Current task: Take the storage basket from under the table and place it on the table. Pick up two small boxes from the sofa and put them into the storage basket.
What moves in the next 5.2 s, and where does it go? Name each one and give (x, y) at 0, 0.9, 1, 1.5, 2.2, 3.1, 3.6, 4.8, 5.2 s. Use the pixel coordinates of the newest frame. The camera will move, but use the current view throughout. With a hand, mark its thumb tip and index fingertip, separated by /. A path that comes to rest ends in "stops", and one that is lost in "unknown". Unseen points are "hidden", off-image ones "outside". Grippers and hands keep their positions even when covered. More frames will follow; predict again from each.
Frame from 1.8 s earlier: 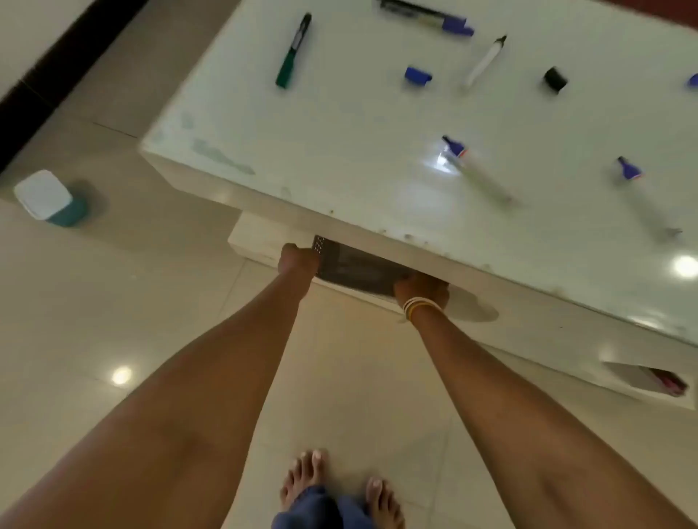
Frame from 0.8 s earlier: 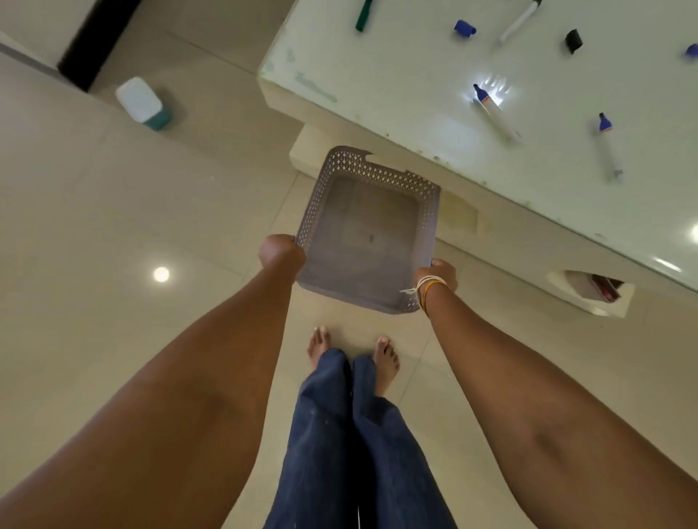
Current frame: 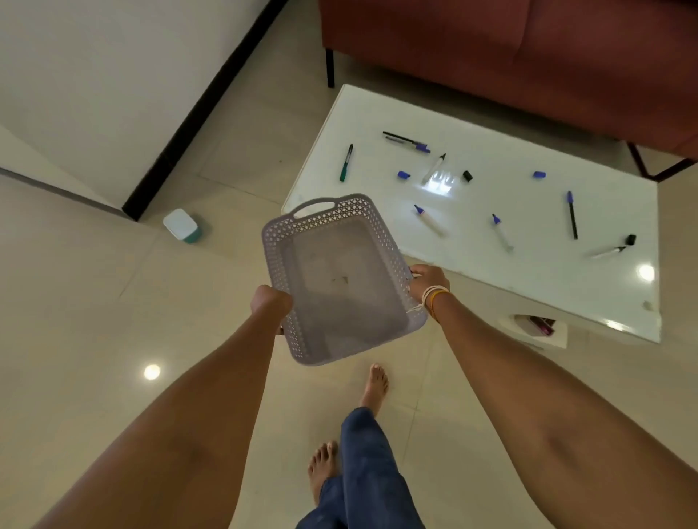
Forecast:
gray perforated storage basket: (341, 279) (330, 224) (336, 226) (357, 218) (362, 212) (362, 212) (362, 212) hidden hidden
right hand: (410, 282)/(404, 275) (395, 224)/(398, 219) (398, 223)/(402, 218) (417, 218)/(423, 215) (376, 192)/(384, 172) (263, 3)/outside outside outside outside

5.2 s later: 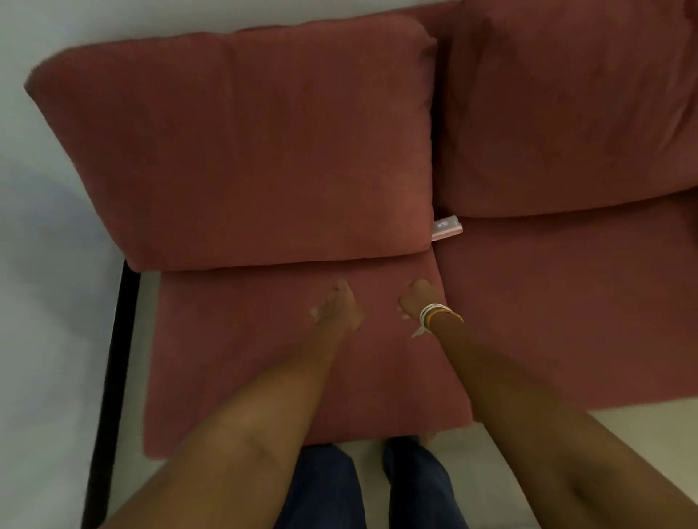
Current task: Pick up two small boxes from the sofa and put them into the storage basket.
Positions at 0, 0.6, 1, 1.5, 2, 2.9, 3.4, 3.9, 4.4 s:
small pink box: (446, 228) (442, 225) (437, 234) (432, 300) (458, 291) (662, 279) (667, 285) (666, 296) (693, 308)
left hand: (359, 308)/(338, 284) (429, 321)/(386, 274) (430, 323)/(385, 274) (427, 281)/(425, 298) (460, 294)/(457, 303) (670, 280)/(659, 290) (676, 286)/(664, 295) (676, 296)/(658, 306) outside/(681, 318)
right hand: (404, 298)/(404, 293) (448, 240)/(449, 218) (443, 229)/(451, 226) (432, 292)/(435, 302) (488, 266)/(484, 284) outside outside outside outside

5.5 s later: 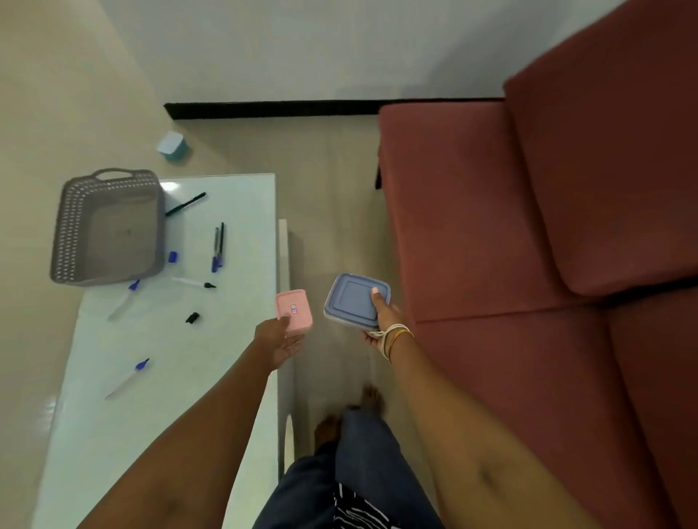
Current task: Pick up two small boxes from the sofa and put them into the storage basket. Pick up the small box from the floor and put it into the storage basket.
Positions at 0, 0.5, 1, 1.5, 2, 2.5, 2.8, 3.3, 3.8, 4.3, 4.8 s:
small pink box: (293, 312) (224, 242) (146, 232) (122, 247) (137, 237) (136, 224) stops
square blue-gray box: (357, 301) (272, 209) (179, 174) (124, 193) (141, 205) (137, 197) stops
left hand: (289, 314)/(290, 318) (223, 236)/(227, 248) (139, 224)/(147, 235) (120, 240)/(124, 250) (140, 231)/(140, 239) (132, 222)/(133, 233) (141, 192)/(136, 204) (168, 122)/(163, 141) (158, 74)/(156, 93) (151, 96)/(151, 111) (188, 163)/(181, 172)
right hand: (367, 285)/(366, 298) (272, 188)/(280, 200) (164, 154)/(185, 160) (107, 178)/(119, 177) (130, 183)/(130, 180) (140, 177)/(132, 171) (163, 176)/(158, 171) (201, 109)/(198, 110) (177, 48)/(178, 51) (153, 78)/(157, 83) (167, 136)/(162, 130)

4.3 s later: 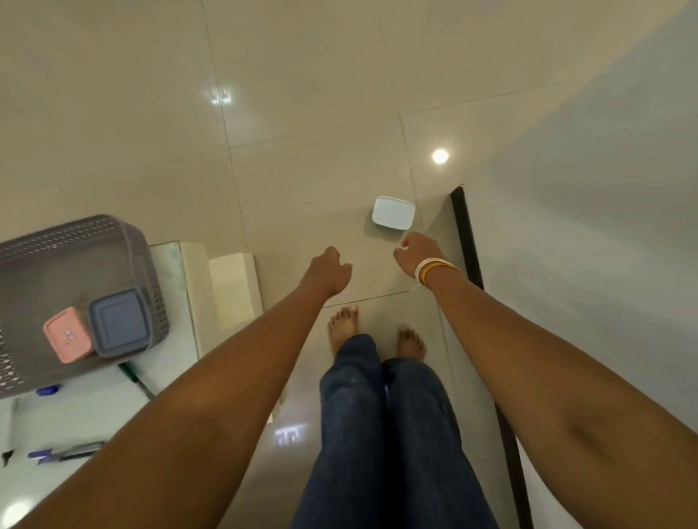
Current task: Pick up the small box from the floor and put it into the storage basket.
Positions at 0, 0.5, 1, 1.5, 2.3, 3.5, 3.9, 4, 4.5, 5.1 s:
small pink box: (69, 335) (69, 335) (69, 335) (69, 335) (69, 335) (61, 352) (59, 347) stops
teal box with white lid: (393, 214) (390, 212) (368, 219) (331, 223) (53, 301) outside stops
left hand: (349, 263)/(334, 257) (354, 253)/(344, 242) (356, 244)/(352, 235) (312, 241)/(312, 244) (14, 364)/(39, 365) (5, 388)/(2, 384) outside outside outside outside
right hand: (398, 249)/(404, 246) (395, 212)/(410, 198) (364, 220)/(378, 227) (324, 223)/(344, 223) (19, 313)/(67, 313) (60, 336)/(66, 321) (54, 312)/(68, 290) (55, 299)/(67, 273) (70, 156)/(77, 139) outside/(10, 47)

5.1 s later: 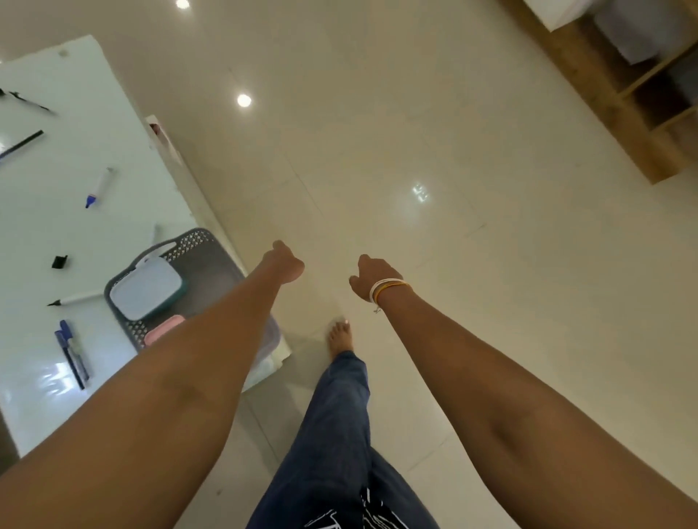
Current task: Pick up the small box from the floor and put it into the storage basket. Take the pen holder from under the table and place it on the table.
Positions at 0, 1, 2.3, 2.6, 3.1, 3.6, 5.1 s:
pink divided pen holder: (159, 133) (159, 133) (159, 133) (159, 133) (161, 134) (177, 93) (114, 166)
left hand: (293, 260)/(271, 239) (196, 35)/(170, 41) (154, 113)/(127, 126) (157, 130)/(130, 135) (156, 132)/(129, 132) (175, 101)/(172, 120) (157, 170)/(162, 171)
right hand: (357, 271)/(365, 265) (263, 32)/(265, 38) (189, 113)/(193, 111) (167, 139)/(174, 142) (173, 146)/(173, 149) (202, 94)/(204, 103) (97, 179)/(107, 184)

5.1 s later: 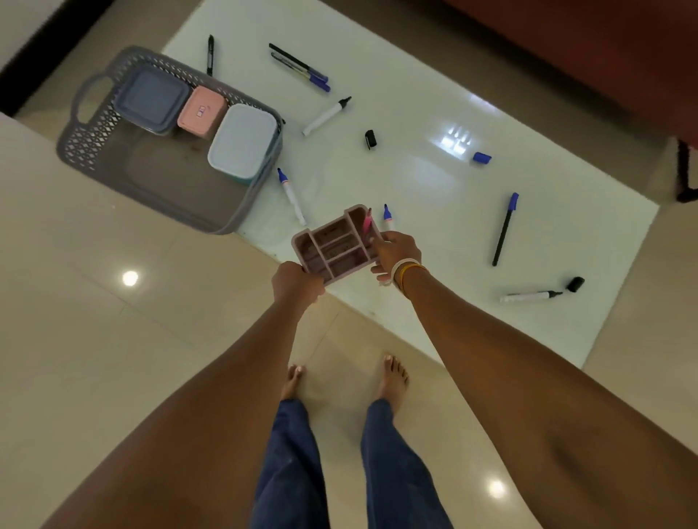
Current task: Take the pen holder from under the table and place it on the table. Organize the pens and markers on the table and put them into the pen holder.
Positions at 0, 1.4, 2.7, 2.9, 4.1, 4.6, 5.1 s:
pink divided pen holder: (337, 247) (363, 216) stops
white marker with blue tip: (389, 222) (478, 176) (391, 198) (382, 201) (348, 193) (309, 226) (313, 230)
blue marker cap: (481, 158) (481, 158) (359, 180) (365, 186) (314, 167) (269, 220) (302, 226)
left hand: (320, 281)/(317, 285) (420, 234)/(423, 232) (367, 171)/(365, 172) (372, 177)/(369, 175) (335, 176)/(338, 177) (291, 219)/(293, 220) (317, 238)/(303, 224)
right hand: (372, 233)/(372, 238) (480, 183)/(486, 171) (398, 195)/(387, 199) (392, 194)/(384, 196) (409, 200)/(395, 217) (417, 261)/(406, 265) (419, 272)/(408, 275)

